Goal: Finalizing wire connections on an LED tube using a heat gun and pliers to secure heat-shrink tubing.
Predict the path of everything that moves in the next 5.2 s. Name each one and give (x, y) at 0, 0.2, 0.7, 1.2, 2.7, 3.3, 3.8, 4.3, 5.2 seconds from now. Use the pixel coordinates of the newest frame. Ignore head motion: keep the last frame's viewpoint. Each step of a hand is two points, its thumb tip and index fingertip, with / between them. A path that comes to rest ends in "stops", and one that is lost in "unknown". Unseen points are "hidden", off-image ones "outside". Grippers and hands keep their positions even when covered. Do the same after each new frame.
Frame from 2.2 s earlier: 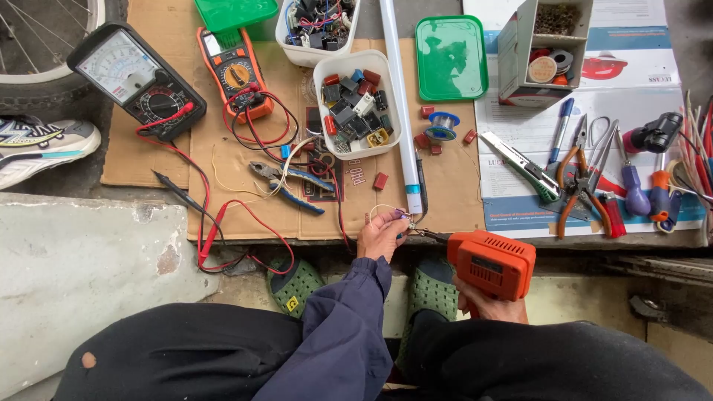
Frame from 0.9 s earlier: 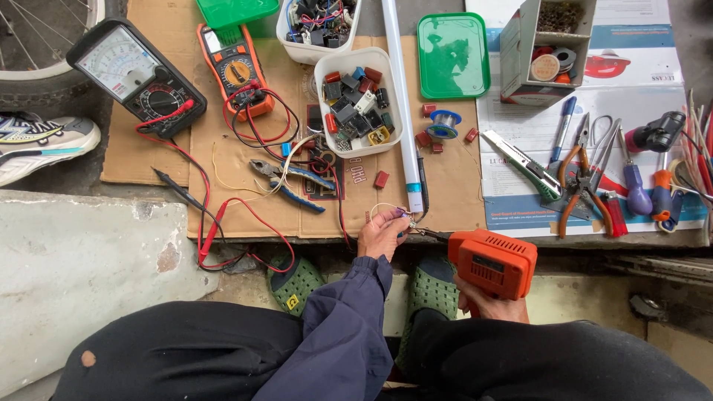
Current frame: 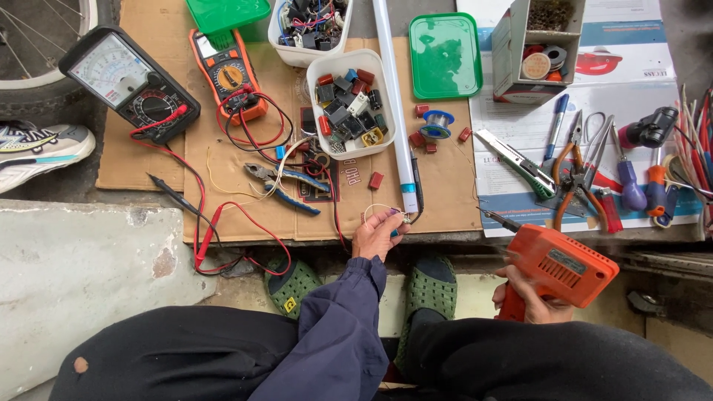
orange soldering gun: (555, 267) (561, 266) (582, 254) (650, 253) hidden (566, 293) stops
green utility knife: (517, 163) (517, 163) (517, 163) (517, 163) (496, 153) (442, 233) (443, 274) stops
right hand: (511, 267)/(506, 269) (516, 262)/(510, 265) (537, 256)/(520, 255) (605, 254)/(571, 245) (491, 160)/(499, 152) (437, 234)/(435, 260) (422, 239)/(414, 218) stops

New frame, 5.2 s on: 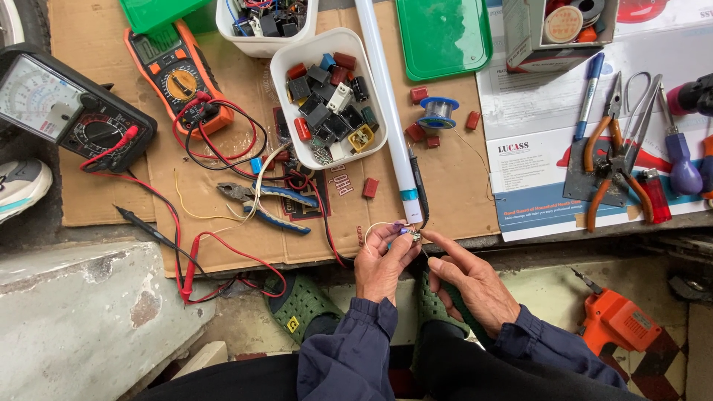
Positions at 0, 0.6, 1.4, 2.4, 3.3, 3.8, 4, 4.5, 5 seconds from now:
right hand: (433, 262)/(421, 231) (438, 261)/(424, 233) (436, 262)/(422, 232) (440, 259)/(423, 235) (438, 262)/(422, 235) (442, 259)/(423, 235) stops

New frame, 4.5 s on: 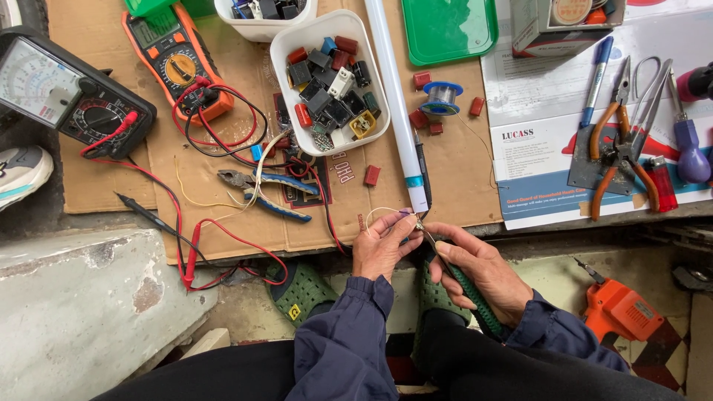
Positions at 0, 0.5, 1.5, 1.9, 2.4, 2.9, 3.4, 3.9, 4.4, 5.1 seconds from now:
orange soldering gun: (621, 310) (621, 310) (621, 310) (621, 310) (621, 310) (621, 310) (621, 310) (678, 317) outside outside
green utility knife: (465, 283) (467, 281) (465, 284) (465, 282) (469, 280) (557, 141) (592, 120) stops
right hand: (441, 245)/(425, 227) (445, 245)/(428, 228) (439, 248)/(425, 228) (443, 246)/(427, 228) (448, 243)/(430, 227) (550, 152)/(548, 111) (645, 371)/(637, 375) (625, 315)/(600, 332) (650, 209)/(635, 218) outside

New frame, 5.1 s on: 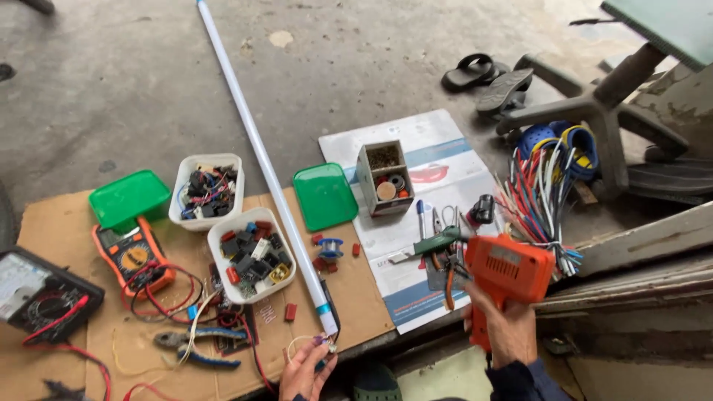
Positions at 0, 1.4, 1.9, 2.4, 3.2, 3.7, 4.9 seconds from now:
orange soldering gun: (506, 271) (446, 329) (445, 327) (450, 328) (443, 163) (411, 155) (423, 359)
right hand: (469, 282)/(475, 281) (422, 350)/(423, 359) (420, 348)/(423, 359) (423, 350)/(427, 351) (418, 186)/(422, 185) (400, 182)/(403, 186) (398, 393)/(405, 397)

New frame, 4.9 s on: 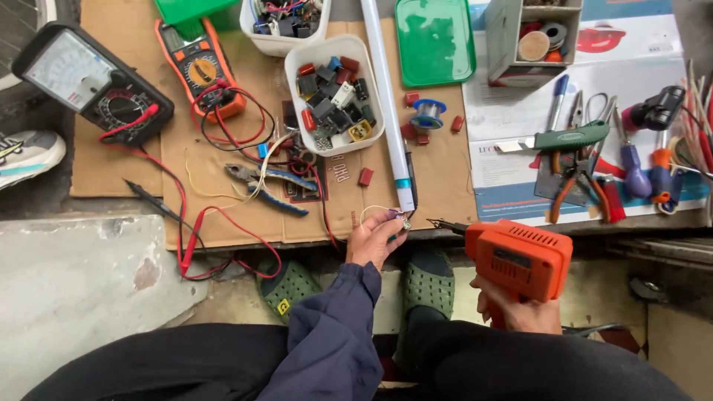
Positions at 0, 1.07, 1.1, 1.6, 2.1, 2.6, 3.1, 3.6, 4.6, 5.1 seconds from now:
orange soldering gun: (518, 258) (494, 261) (494, 261) (494, 261) (495, 261) (496, 261) (496, 260) (498, 261) (513, 263) (570, 238)
right hand: (476, 282)/(483, 288) (463, 286)/(466, 283) (463, 287)/(466, 281) (461, 285)/(462, 290) (462, 286)/(464, 288) (462, 284)/(464, 286) (463, 285)/(464, 286) (463, 283)/(460, 288) (475, 277)/(470, 284) (530, 243)/(522, 255)

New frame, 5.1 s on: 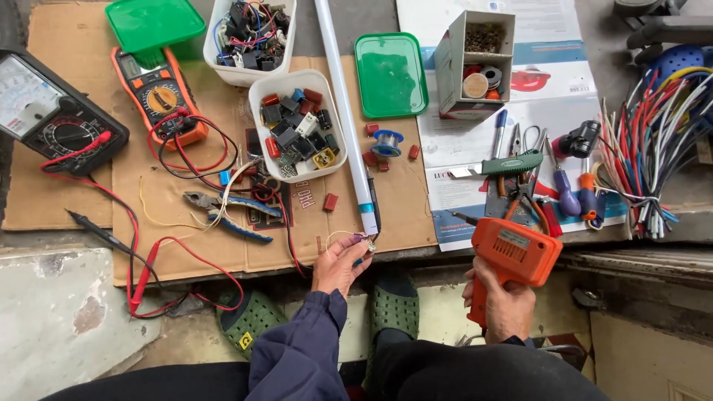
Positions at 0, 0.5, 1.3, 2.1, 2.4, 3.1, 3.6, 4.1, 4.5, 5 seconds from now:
orange soldering gun: (513, 253) (501, 255) (507, 254) (504, 254) (510, 264) (460, 280) (453, 278) stops
right hand: (479, 260)/(474, 271) (469, 266)/(466, 275) (474, 262)/(472, 265) (471, 262)/(468, 268) (474, 276)/(470, 278) (430, 302)/(434, 302) (426, 301)/(427, 298) stops

